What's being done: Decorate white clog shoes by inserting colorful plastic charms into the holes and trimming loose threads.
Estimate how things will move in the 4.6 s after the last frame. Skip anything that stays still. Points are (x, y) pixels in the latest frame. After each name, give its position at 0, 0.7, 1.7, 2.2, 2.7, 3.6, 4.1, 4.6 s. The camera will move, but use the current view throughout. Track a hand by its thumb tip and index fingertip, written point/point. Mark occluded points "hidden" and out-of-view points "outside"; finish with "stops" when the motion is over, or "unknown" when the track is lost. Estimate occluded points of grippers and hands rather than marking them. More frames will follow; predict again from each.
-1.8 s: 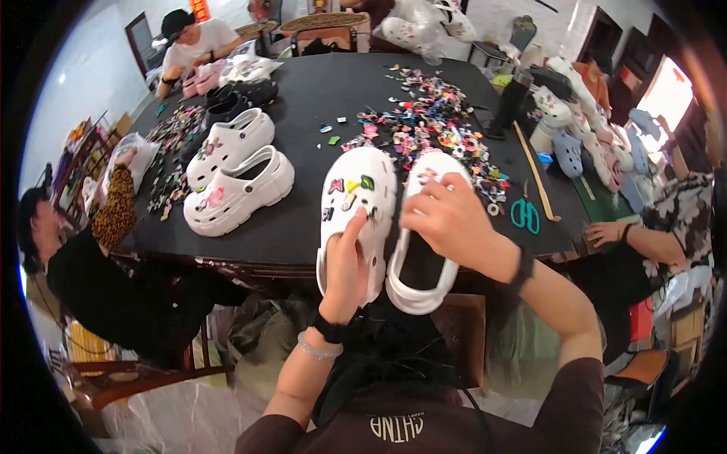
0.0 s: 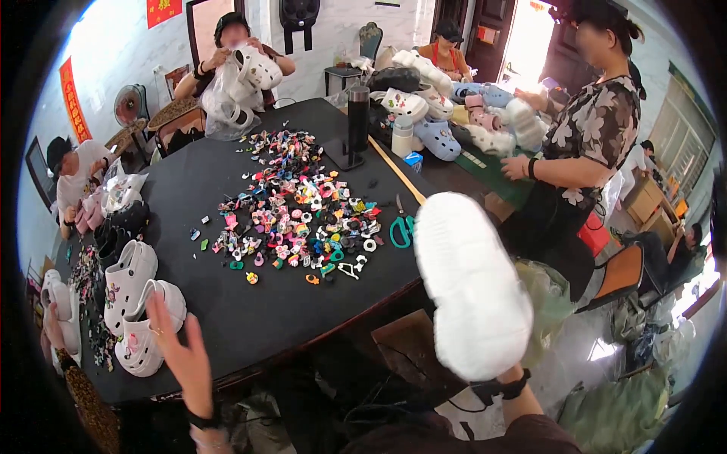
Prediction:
white clog with charms: (471, 286) (478, 200) (472, 203) stops
white platform clog with pink lollipop charm: (150, 329) (154, 329) (156, 324) (161, 326) (167, 327) (161, 334) (159, 325) (197, 336)
white platform clog with purple and green charms: (129, 281) (129, 281) (129, 281) (129, 281) (129, 281) (154, 279) (210, 298) (265, 300)
left hand: (189, 323)/(159, 299) (162, 288)/(157, 284) (165, 281)/(141, 273) (171, 284)/(168, 290) (179, 287)/(178, 283) (188, 341)/(193, 321) (179, 335)/(191, 319) (217, 357)/(233, 356)
right hand: (489, 318)/(484, 295) (470, 191)/(471, 181) (405, 233)/(406, 220) (284, 193)/(278, 167) (161, 201)/(163, 174) (185, 288)/(175, 270) (243, 312)/(251, 294) (304, 318)/(304, 301)

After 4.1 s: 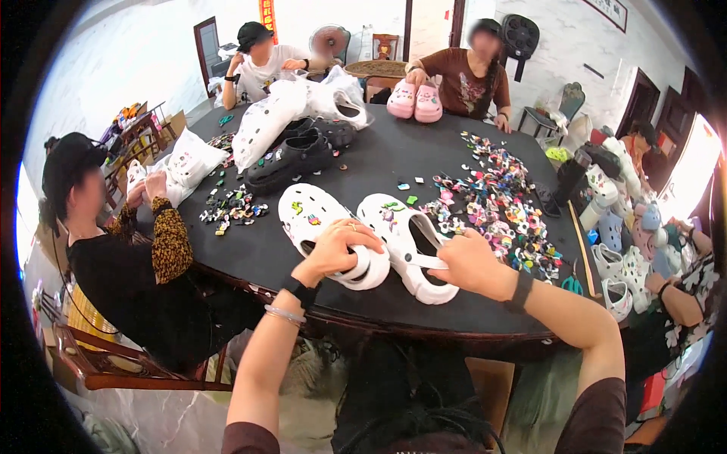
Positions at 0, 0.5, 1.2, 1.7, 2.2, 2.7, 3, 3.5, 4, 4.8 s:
white platform clog with pink lollipop charm: (332, 235) (369, 268) stops
white platform clog with purple and green charms: (407, 246) (465, 278) stops
teal-handled scissors: (573, 281) (573, 281) (567, 284) (569, 305) (466, 327) (462, 339) (463, 334) (462, 328) (566, 296) (567, 284)
thin white thread: hidden (423, 307) (422, 315) (421, 320) (417, 285) (418, 282) (420, 286) (419, 313) (428, 311) (360, 324)
left hand: (352, 257)/(378, 252) (384, 297)/(399, 306) (400, 295)/(404, 275) (384, 276)/(386, 280) (388, 291)/(392, 292) (388, 286)/(392, 288) (388, 289)/(392, 295) (388, 300)/(391, 304) (295, 314)/(302, 313) (304, 348)/(314, 345)
right hand: (433, 276)/(448, 266) (484, 311)/(494, 297) (561, 294)/(576, 293) (578, 318)/(558, 315) (502, 335)/(435, 349) (474, 353)/(434, 356) (477, 353)/(441, 347) (470, 341)/(442, 345) (559, 308)/(555, 299) (407, 340)/(412, 318)

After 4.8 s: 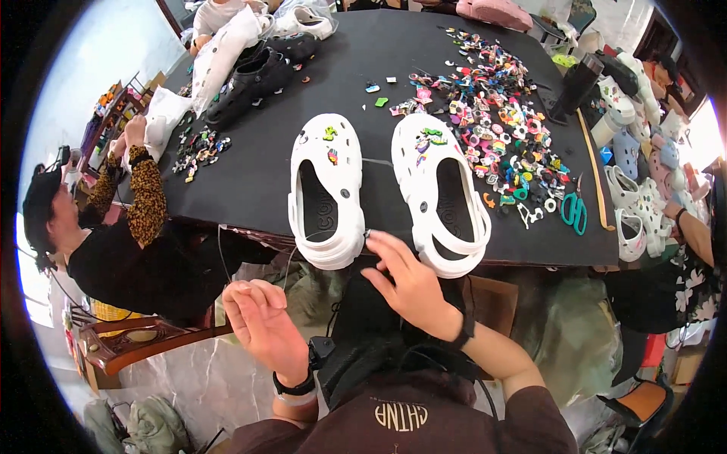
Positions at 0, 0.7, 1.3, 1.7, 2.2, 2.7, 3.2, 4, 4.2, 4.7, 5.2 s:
white platform clog with pink lollipop charm: (327, 191) (327, 191) (326, 185) (317, 190) (322, 188) (317, 173) (293, 202) (390, 224) stops
white platform clog with purple and green charms: (441, 194) (441, 194) (441, 194) (441, 194) (440, 193) (437, 195) (393, 133) (394, 148) stops
small orange charm: (488, 200) (488, 200) (488, 200) (488, 200) (488, 200) (488, 200) (488, 200) (487, 198) (481, 204) (462, 220) (438, 241)
thin white thread: (291, 261) (399, 279) hidden hidden hidden hidden hidden hidden hidden hidden hidden
left hand: (238, 293)/(247, 289) (324, 243)/(280, 213) (347, 245)/(310, 217) (268, 232)/(265, 230) (288, 162)/(305, 160) (313, 150)/(326, 149) (341, 230)/(325, 210) (442, 234)/(424, 209) (423, 234)/(411, 216) (423, 242)/(415, 227) (425, 247)/(418, 232)
right hand: (371, 270)/(372, 244) (407, 310)/(414, 305) (492, 344)/(500, 340) (518, 284)/(510, 287) (483, 214)/(483, 195) (459, 220)/(462, 201) (366, 215)/(375, 172) (483, 208)/(487, 195) (477, 206)/(482, 201) (451, 253)/(453, 240) (436, 250)/(444, 241)

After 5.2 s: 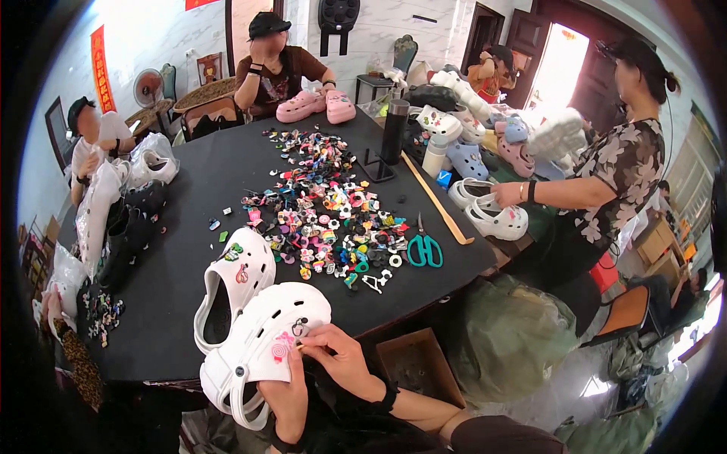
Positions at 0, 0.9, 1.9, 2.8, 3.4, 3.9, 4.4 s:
right hand: (304, 349)/(306, 340) (307, 357)/(304, 351) (306, 358)/(306, 354) (308, 353)/(303, 342) (302, 350)/(265, 305) (299, 351)/(264, 302) (304, 358)/(279, 316)

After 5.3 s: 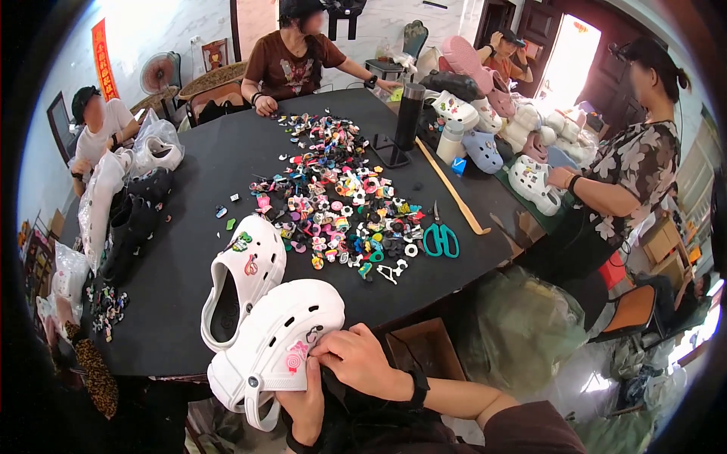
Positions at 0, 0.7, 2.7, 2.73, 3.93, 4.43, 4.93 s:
white platform clog with pink lollipop charm: (276, 346) (273, 342) (237, 328) (233, 327) (170, 272) stops
white platform clog with purple and green charms: (243, 276) (243, 276) (243, 276) (243, 276) (245, 281) (268, 313) (265, 313)
small orange charm: hidden hidden (217, 361) (212, 360) (170, 254) stops
left hand: (312, 360)/(293, 345) (315, 361)/(299, 346) (218, 392)/(220, 363) (214, 392)/(216, 364) (255, 287)/(242, 288) (265, 359)/(251, 349) (255, 323)/(259, 319)
right hand: (319, 356)/(318, 353) (320, 359)/(312, 350) (335, 384)/(322, 366) (336, 383)/(323, 367) (355, 347)/(345, 327) stops

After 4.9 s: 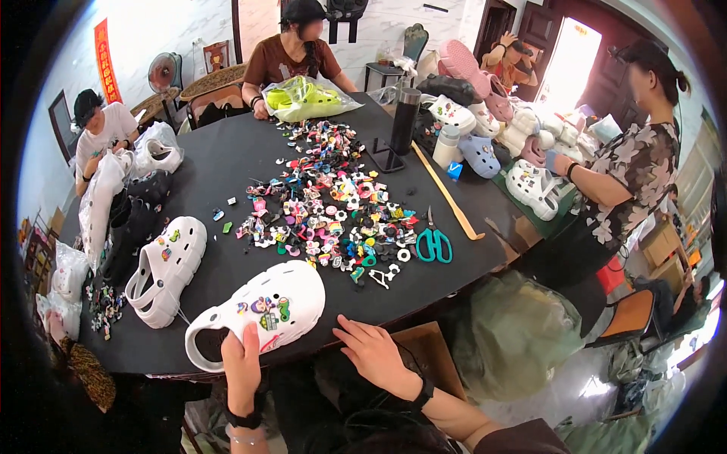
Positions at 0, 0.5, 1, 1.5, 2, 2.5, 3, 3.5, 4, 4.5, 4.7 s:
white platform clog with purple and green charms: (257, 314) (255, 314) (264, 326) (264, 333) (257, 337) (257, 334) (254, 334) (249, 335) (252, 329) (259, 312) (263, 313)
left hand: (248, 324)/(253, 320) (266, 347)/(267, 344) (265, 346)/(273, 345) (274, 356)/(277, 352) (280, 358)/(285, 353) (279, 355)/(283, 349) (276, 349)/(282, 344) (282, 352)/(285, 345) (273, 338)/(277, 334) (261, 318)/(266, 310) (259, 319)/(263, 313)
right hand: (346, 349)/(337, 330) (347, 349)/(337, 330) (349, 349)/(339, 329) (346, 353)/(343, 333) (354, 351)/(348, 331) (352, 350)/(344, 331) (295, 352)/(290, 329) (293, 340)/(280, 332) (327, 333)/(318, 320) (297, 331)/(295, 302) (300, 330)/(290, 305)

